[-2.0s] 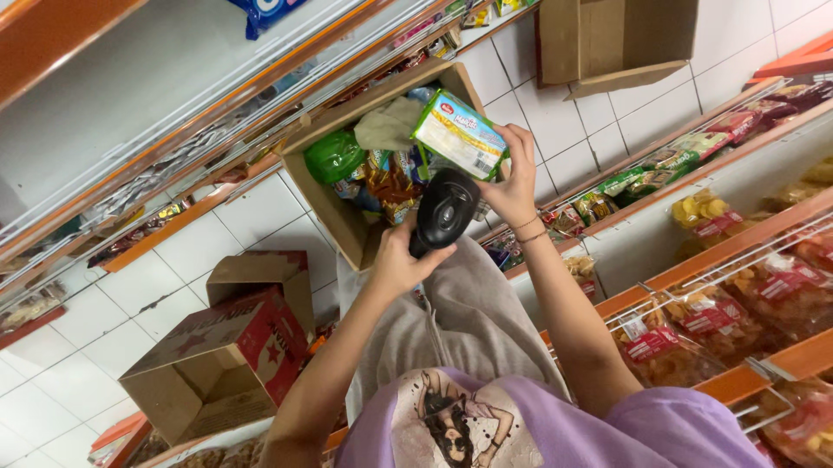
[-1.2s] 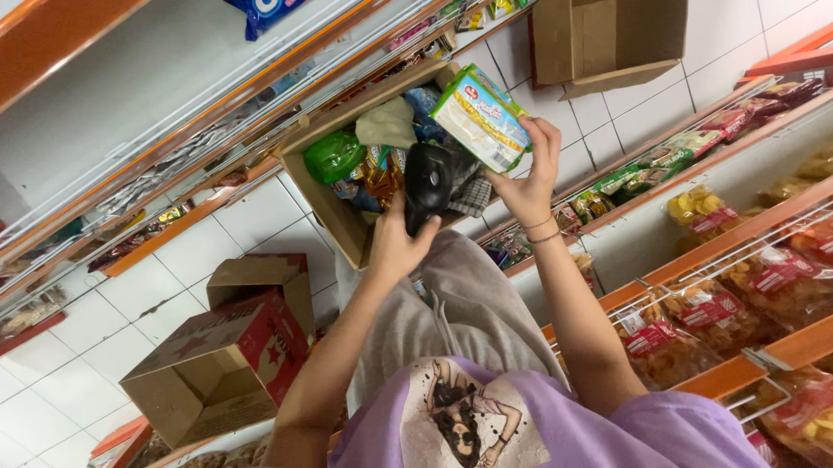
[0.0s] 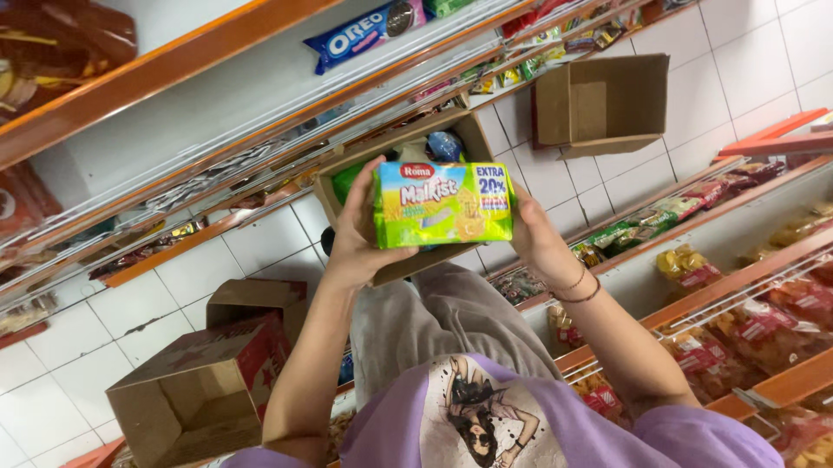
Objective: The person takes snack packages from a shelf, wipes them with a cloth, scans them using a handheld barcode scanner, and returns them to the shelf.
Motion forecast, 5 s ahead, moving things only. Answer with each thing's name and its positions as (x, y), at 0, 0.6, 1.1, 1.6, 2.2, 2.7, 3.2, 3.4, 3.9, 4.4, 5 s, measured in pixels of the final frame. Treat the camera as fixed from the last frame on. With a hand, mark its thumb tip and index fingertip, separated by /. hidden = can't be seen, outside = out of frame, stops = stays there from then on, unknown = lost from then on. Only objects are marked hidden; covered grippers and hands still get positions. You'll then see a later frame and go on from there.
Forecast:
green Malkist cracker pack: (442, 203) (286, 190) (80, 78) (41, 61) (104, 57) (68, 53) (46, 44) stops
brown and blue Malkist cracker pack: (406, 186) (406, 186) (406, 186) (406, 186) (406, 186) (406, 186) (406, 186) (406, 186) (406, 186) (414, 180) (437, 210)
checkered cloth: (464, 216) (464, 216) (464, 216) (464, 216) (464, 216) (464, 216) (464, 216) (464, 216) (464, 216) (476, 198) (494, 160)
left hand: (420, 252)/(382, 158) (267, 224)/(179, 140) (91, 161)/(3, 125) (49, 135)/outside (29, 127)/outside (46, 126)/outside (80, 145)/outside (169, 173)/(134, 157) (400, 215)/(398, 202) (431, 194)/(396, 168) (423, 219)/(417, 207)
right hand: (524, 204)/(485, 172) (352, 204)/(356, 111) (214, 118)/(205, 8) (181, 85)/outside (174, 41)/outside (136, 54)/outside (140, 60)/outside (236, 78)/(232, 20) (491, 153)/(507, 132) (467, 205)/(466, 185) (450, 202)/(459, 194)

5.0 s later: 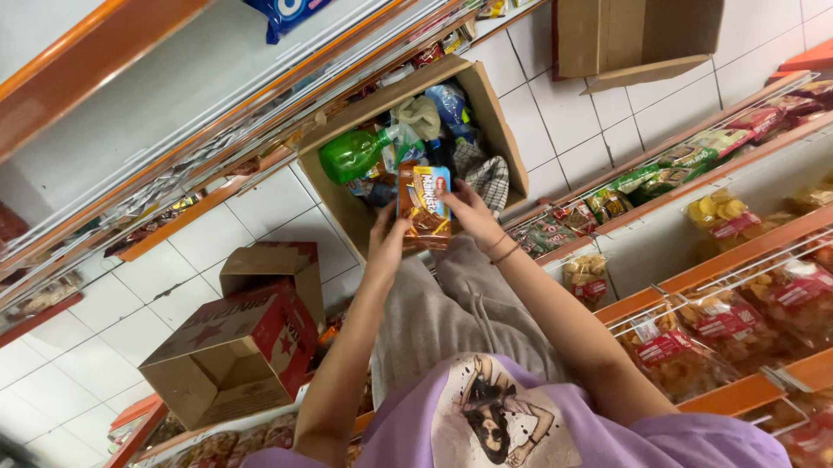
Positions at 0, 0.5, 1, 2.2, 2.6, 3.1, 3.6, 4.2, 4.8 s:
brown and blue Malkist cracker pack: (424, 204) (516, 183) (515, 193) (492, 200) (402, 262) (465, 249) (400, 297) (453, 274) (461, 302)
olive green cloth: (418, 117) (407, 110) (436, 127) (342, 275) (280, 297) (332, 340) (280, 347) (321, 311) (374, 374)
left hand: (407, 220)/(401, 201) (435, 132)/(419, 108) (440, 146)/(434, 129) (361, 304)/(354, 252) (350, 339)/(295, 258) (354, 370)/(341, 303) (370, 372)/(288, 300) (312, 360)/(321, 259) (438, 388)/(424, 358)
right hand: (440, 191)/(452, 177) (525, 179)/(515, 168) (527, 186)/(508, 179) (559, 208)/(500, 149) (428, 264)/(421, 193) (522, 269)/(463, 182) (449, 324)/(411, 212) (519, 293)/(461, 215) (495, 332)/(432, 209)

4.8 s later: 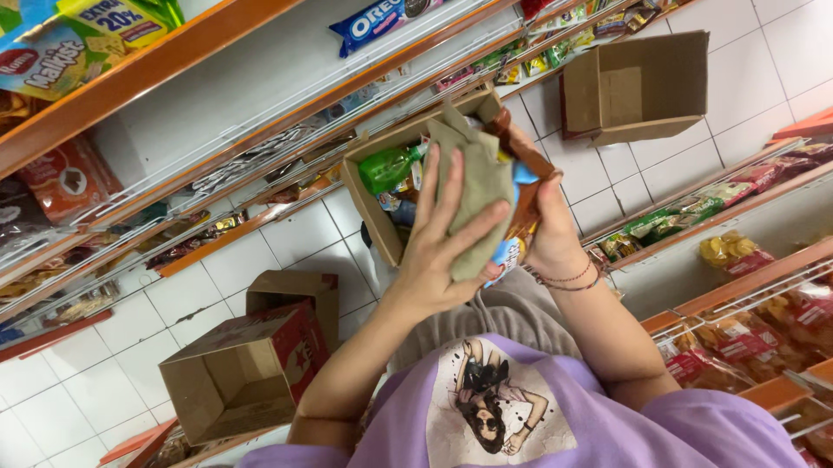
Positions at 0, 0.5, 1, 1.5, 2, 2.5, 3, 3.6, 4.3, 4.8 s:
brown and blue Malkist cracker pack: (521, 195) (574, 159) (614, 218) (608, 220) (563, 212) (559, 190) (536, 205) (508, 195) (510, 238) (538, 199)
olive green cloth: (471, 192) (473, 213) (470, 163) (450, 164) stops
checkered cloth: (481, 213) (481, 213) (481, 213) (511, 196) (536, 185) (527, 172) (486, 196) (450, 175) (462, 213) (511, 208)
left hand: (502, 254)/(501, 201) (476, 245)/(481, 214) (508, 197)/(491, 162) (510, 200)/(507, 180) (575, 217)/(545, 146) (549, 250)/(552, 188) (488, 216)/(478, 169) (473, 187)/(437, 147) (466, 241)/(452, 170) (497, 243)/(479, 194)
right hand: (555, 179)/(501, 125) (649, 139)/(600, 110) (664, 213)/(637, 196) (649, 216)/(633, 203) (586, 211)/(561, 171) (593, 160)/(556, 161) (596, 157)/(535, 150) (515, 194)/(520, 144) (533, 202)/(502, 175) (530, 227)/(557, 146)

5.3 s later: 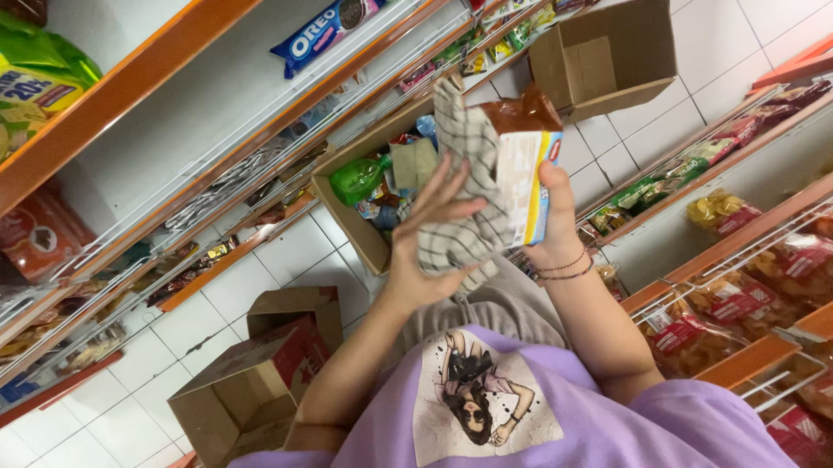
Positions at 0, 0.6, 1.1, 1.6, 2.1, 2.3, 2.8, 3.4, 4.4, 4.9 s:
black handheld barcode scanner: hidden hidden hidden (432, 199) (440, 172) (430, 164) (473, 250) (426, 173) hidden hidden
brown and blue Malkist cracker pack: (523, 169) (574, 165) (567, 179) (560, 186) (548, 174) (539, 174) (511, 152) (551, 174) (411, 179) (298, 177)
checkered cloth: (466, 189) (476, 205) (460, 182) stops
left hand: (487, 257)/(480, 204) (481, 183)/(461, 167) (453, 201)/(437, 199) (448, 197)/(433, 191) (453, 208)/(450, 172) (452, 233)/(430, 159) (464, 298)/(469, 235) (436, 207)/(411, 175) (393, 196)/(366, 157) (268, 227)/(220, 182)
right hand: (550, 167)/(510, 144) (626, 158)/(587, 142) (610, 174)/(577, 168) (595, 184)/(563, 179) (562, 183)/(562, 157) (551, 185)/(555, 146) (526, 160)/(519, 116) (559, 178)/(571, 139) (431, 223)/(450, 159) (345, 189)/(342, 116)

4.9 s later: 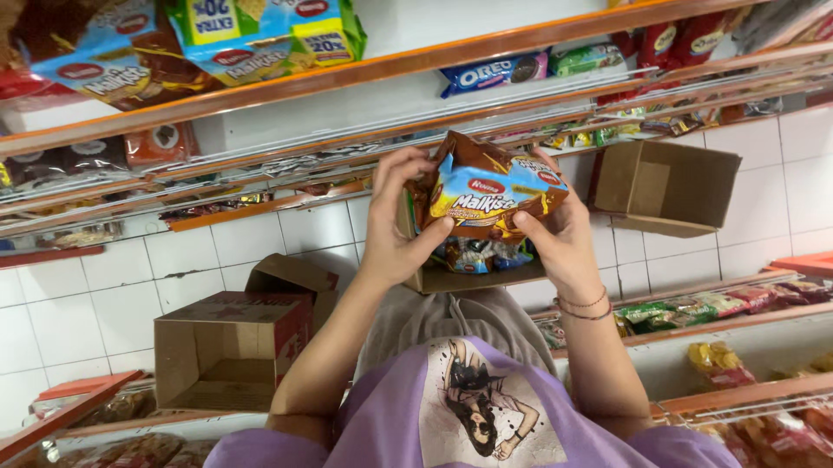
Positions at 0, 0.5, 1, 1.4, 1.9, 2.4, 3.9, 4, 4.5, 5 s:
brown and blue Malkist cracker pack: (492, 191) (445, 43) (431, 17) (437, 28) (429, 37) (434, 21) stops
checkered cloth: (524, 234) (524, 234) (524, 234) (524, 234) (524, 234) (524, 234) (519, 262) (516, 260) (508, 264) (521, 252)
left hand: (448, 221)/(432, 170) (386, 127)/(329, 55) (356, 88)/(337, 43) (347, 85)/(338, 46) (347, 86)/(341, 49) (380, 150)/(365, 119) (524, 284)/(532, 275) (525, 291)/(532, 280) (508, 248)/(501, 215) (511, 242)/(496, 217)
right hand: (516, 215)/(538, 155) (488, 93)/(533, 52) (476, 37)/outside (481, 40)/outside (478, 50)/(499, 14) (527, 76)/(559, 43) (563, 272)/(566, 255) (547, 272)/(549, 254) (520, 278)/(545, 243) (539, 258)/(550, 242)

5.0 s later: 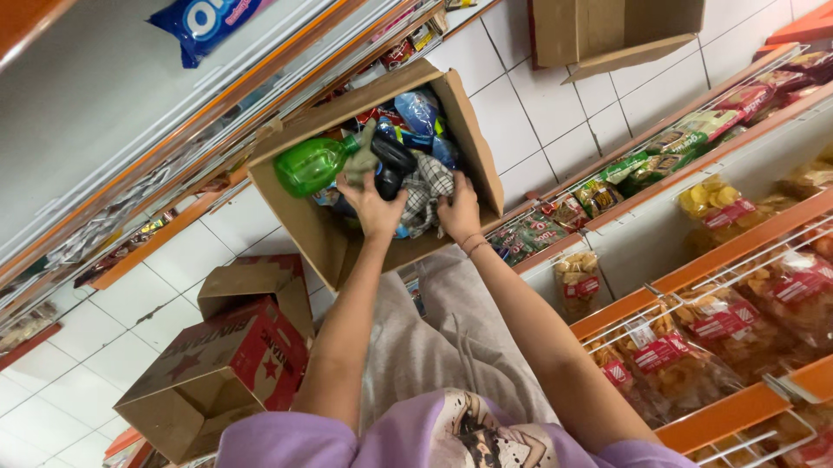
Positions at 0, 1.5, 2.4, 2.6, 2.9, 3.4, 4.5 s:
black handheld barcode scanner: (391, 164) (418, 154) hidden hidden hidden hidden hidden
brown and blue Malkist cracker pack: hidden (386, 225) (385, 233) (380, 232) (356, 259) (236, 290) outside
olive green cloth: (361, 156) (404, 162) stops
left hand: (404, 188)/(373, 166) (347, 193)/(347, 200) (393, 326)/(380, 324) (367, 342)/(353, 341) (276, 336)/(228, 313) (169, 364)/(99, 306) outside
right hand: (443, 195)/(450, 171) (429, 217)/(436, 184) (413, 195)/(389, 207) (404, 218)/(374, 204) (369, 271)/(345, 208) (240, 386)/(187, 251) (11, 63)/outside

